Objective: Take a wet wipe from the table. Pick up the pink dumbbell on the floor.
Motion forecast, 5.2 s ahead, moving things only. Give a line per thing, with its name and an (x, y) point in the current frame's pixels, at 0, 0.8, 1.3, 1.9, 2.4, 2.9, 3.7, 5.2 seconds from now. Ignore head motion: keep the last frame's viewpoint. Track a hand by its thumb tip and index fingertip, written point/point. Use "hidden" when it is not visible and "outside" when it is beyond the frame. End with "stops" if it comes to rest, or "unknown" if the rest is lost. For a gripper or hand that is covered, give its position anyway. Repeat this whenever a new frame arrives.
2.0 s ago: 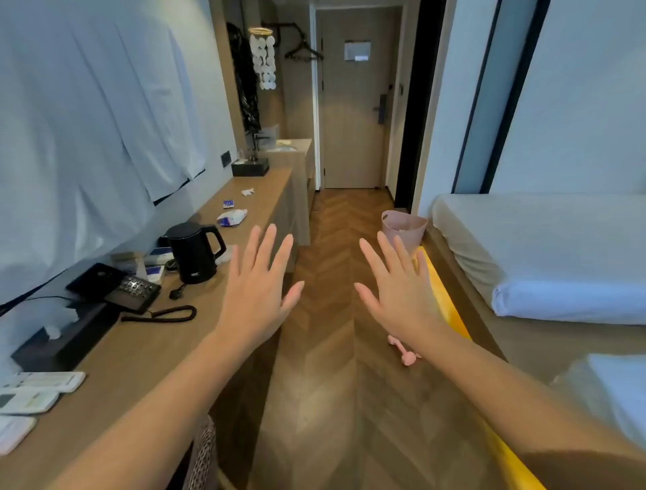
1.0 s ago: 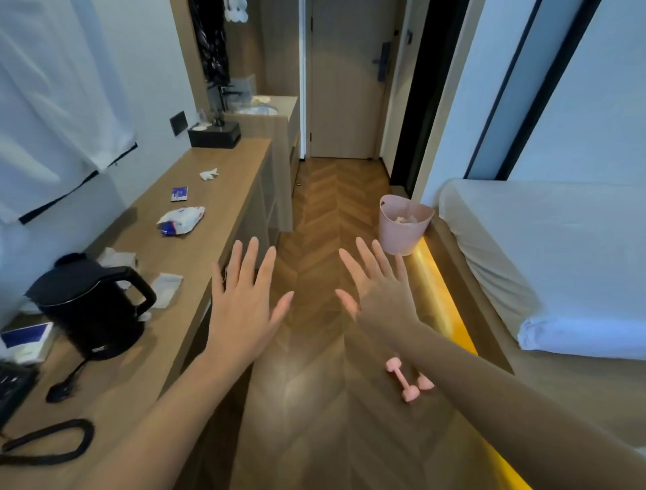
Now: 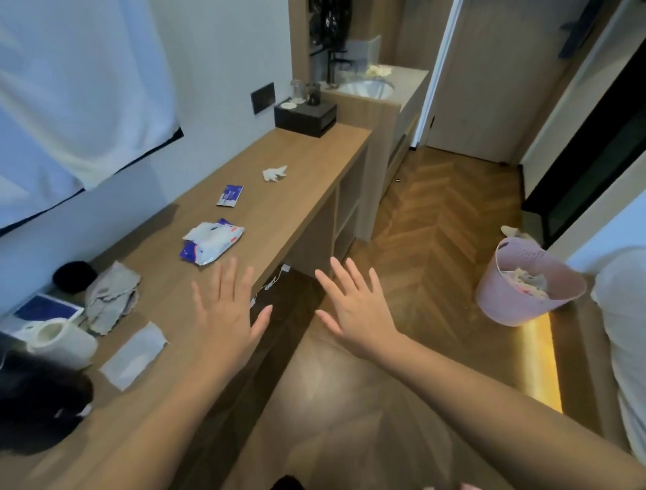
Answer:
white wet wipe: hidden hidden hidden hidden (217, 220) (251, 213) (369, 264) outside
left hand: (268, 302)/(246, 264) (236, 228)/(221, 213) (204, 235)/(191, 231) (196, 243)/(194, 244) (209, 224)/(207, 223) (242, 210)/(246, 211) (369, 238)/(365, 242) outside
right hand: (314, 307)/(318, 268) (265, 221)/(264, 200) (231, 229)/(224, 218) (217, 231)/(218, 232) (221, 210)/(221, 210) (253, 203)/(254, 202) (382, 253)/(364, 265) outside

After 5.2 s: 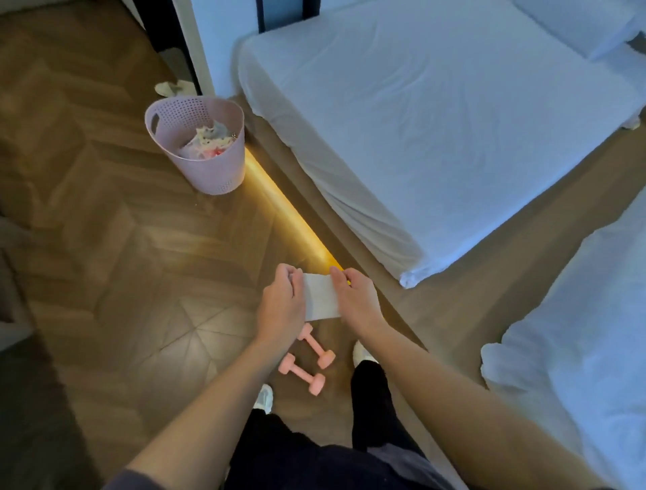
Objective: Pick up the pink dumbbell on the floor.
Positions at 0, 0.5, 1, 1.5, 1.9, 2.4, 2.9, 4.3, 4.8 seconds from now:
white wet wipe: (320, 296) (339, 302) (305, 348) (302, 345) (295, 360) (352, 367) (314, 359) (331, 408) (367, 420)
pink dumbbell: (302, 374) (302, 374) (302, 374) (302, 374) (302, 374) (302, 374) (302, 374) (353, 425) (404, 430)
left hand: (296, 269)/(299, 279) (303, 293)/(310, 299) (271, 360)/(278, 365) (283, 357)/(287, 360) (284, 372)/(285, 374) (347, 385)/(349, 386) (315, 386)/(322, 382) (331, 420)/(328, 418) (390, 430)/(380, 427)
right hand: (333, 264)/(331, 285) (341, 285)/(335, 288) (290, 324)/(297, 339) (297, 344)/(296, 348) (293, 360)/(293, 363) (348, 367)/(351, 371) (309, 356)/(311, 360) (327, 405)/(341, 412) (369, 409)/(368, 426)

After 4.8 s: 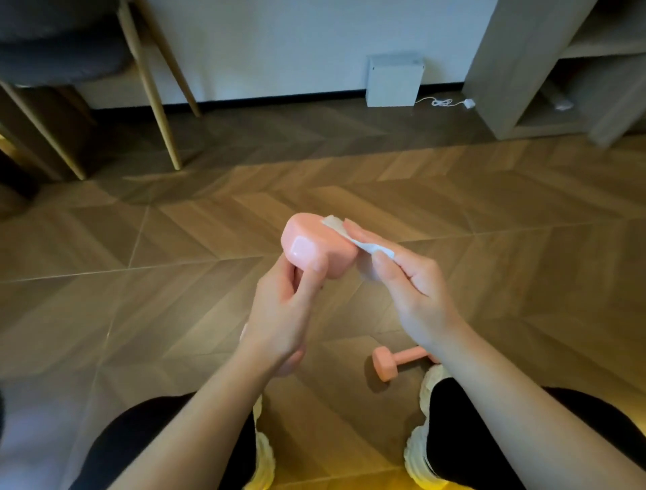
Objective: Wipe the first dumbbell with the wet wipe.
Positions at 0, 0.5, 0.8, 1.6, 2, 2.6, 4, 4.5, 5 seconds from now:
white wet wipe: (356, 239) (361, 237) (357, 241) (364, 240) (366, 241) (368, 241) (358, 248) (361, 250) (353, 254)
pink dumbbell: (297, 295) (303, 279) (308, 283) (308, 284) (313, 288) (318, 295) (318, 304) (315, 307) (320, 315)
left hand: (322, 253)/(325, 264) (336, 243)/(333, 258) (327, 244)/(332, 271) (336, 251)/(336, 280) (346, 260)/(337, 288) (358, 274)/(340, 300) (350, 271)/(341, 312) (340, 265)/(339, 309) (341, 259)/(336, 314)
right hand: (370, 257)/(346, 236) (379, 254)/(361, 230) (378, 259)/(362, 234) (381, 253)/(365, 233) (380, 254)/(362, 239) (381, 254)/(358, 242) (377, 262)/(354, 246) (378, 263)/(354, 249) (375, 267)/(352, 252)

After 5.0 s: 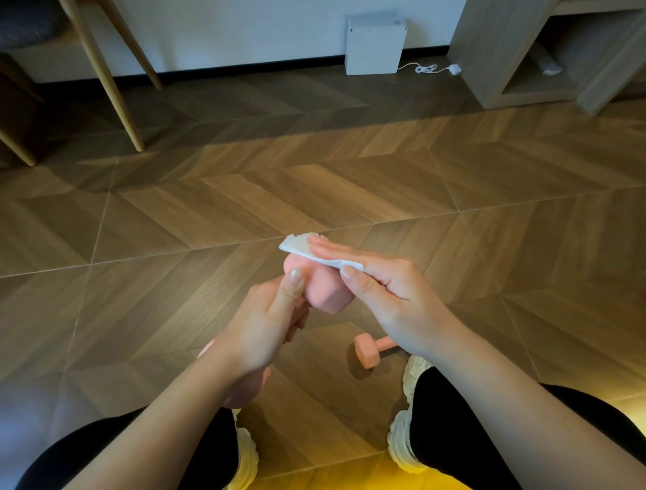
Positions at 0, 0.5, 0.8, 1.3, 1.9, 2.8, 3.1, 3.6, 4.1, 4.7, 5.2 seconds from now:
white wet wipe: (316, 254) (322, 251) (329, 250) (322, 251) (325, 246) (326, 243) (320, 247) (324, 250) (324, 248) (333, 244) (334, 242)
pink dumbbell: (280, 325) (278, 318) (282, 325) (282, 327) (283, 324) (281, 319) (277, 316) (278, 317) (278, 316) (282, 314) (276, 308)
left hand: (299, 263)/(299, 322) (271, 249)/(304, 299) (286, 256)/(296, 312) (296, 260)/(298, 316) (304, 264)/(298, 318) (303, 263)/(298, 319) (293, 257)/(294, 312) (290, 252)/(291, 305) (289, 248)/(289, 306) (286, 247)/(296, 305) (272, 238)/(293, 299)
right hand: (341, 269)/(315, 251) (344, 266)/(319, 247) (345, 266)/(322, 251) (342, 265)/(319, 250) (343, 261)/(316, 252) (344, 257)/(314, 246) (342, 266)/(315, 250) (344, 265)/(315, 249) (345, 265)/(319, 247) (348, 259)/(326, 239) (354, 258)/(334, 234)

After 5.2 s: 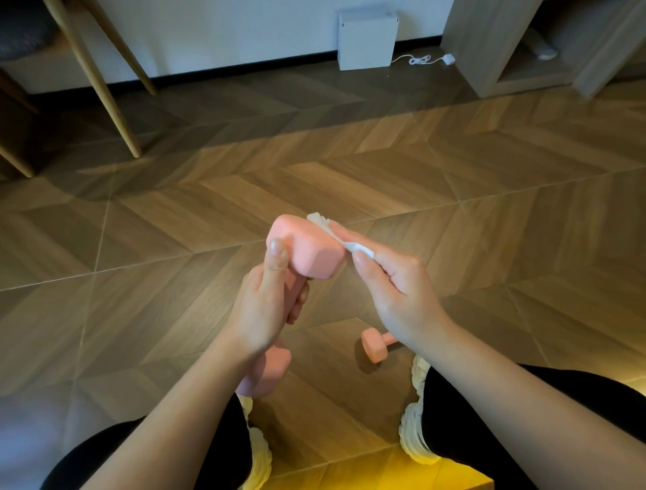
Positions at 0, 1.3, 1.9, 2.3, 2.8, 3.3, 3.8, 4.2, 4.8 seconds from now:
white wet wipe: (339, 237) (376, 294) (315, 239) (299, 262) (311, 276) (310, 285) (303, 298) (312, 294) (313, 283)
pink dumbbell: (285, 306) (286, 269) (248, 254) (233, 255) (245, 265) (243, 265) (239, 274) (242, 275) (244, 270)
left hand: (278, 236)/(301, 297) (331, 290)/(309, 332) (244, 214)/(236, 240) (235, 215)/(224, 242) (244, 220)/(233, 250) (239, 223)/(227, 249) (239, 233)/(227, 260) (238, 232)/(227, 256) (238, 230)/(231, 253)
right hand: (359, 252)/(338, 229) (347, 266)/(334, 262) (297, 275)/(300, 232) (317, 240)/(323, 194) (296, 277)/(294, 259) (302, 287)/(293, 261) (287, 313)/(292, 266) (304, 296)/(292, 263) (301, 283)/(286, 276)

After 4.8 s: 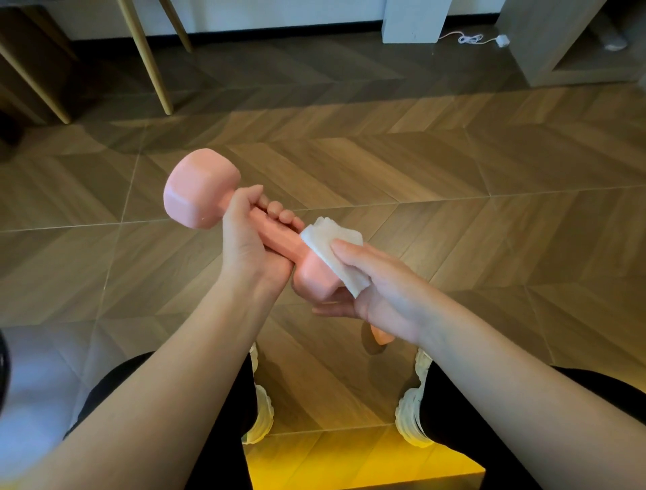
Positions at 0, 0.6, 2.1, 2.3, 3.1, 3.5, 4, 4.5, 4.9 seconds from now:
white wet wipe: (336, 251) (320, 257) (331, 255) (342, 251) (324, 260) (324, 259) (332, 261) (340, 249) (343, 247)
left hand: (267, 188)/(259, 209) (261, 195)/(248, 215) (274, 202)/(259, 219) (276, 194)/(267, 211) (262, 193)/(252, 215) (257, 191)/(246, 213) (268, 192)/(256, 214) (258, 189)/(250, 211) (262, 188)/(254, 210)
right hand: (325, 247)/(309, 241) (307, 252)/(313, 237) (317, 245)/(310, 250) (336, 241)/(308, 250) (312, 252)/(312, 243) (310, 266)/(309, 242) (318, 255)/(316, 242) (333, 241)/(325, 232) (334, 239)/(319, 234)

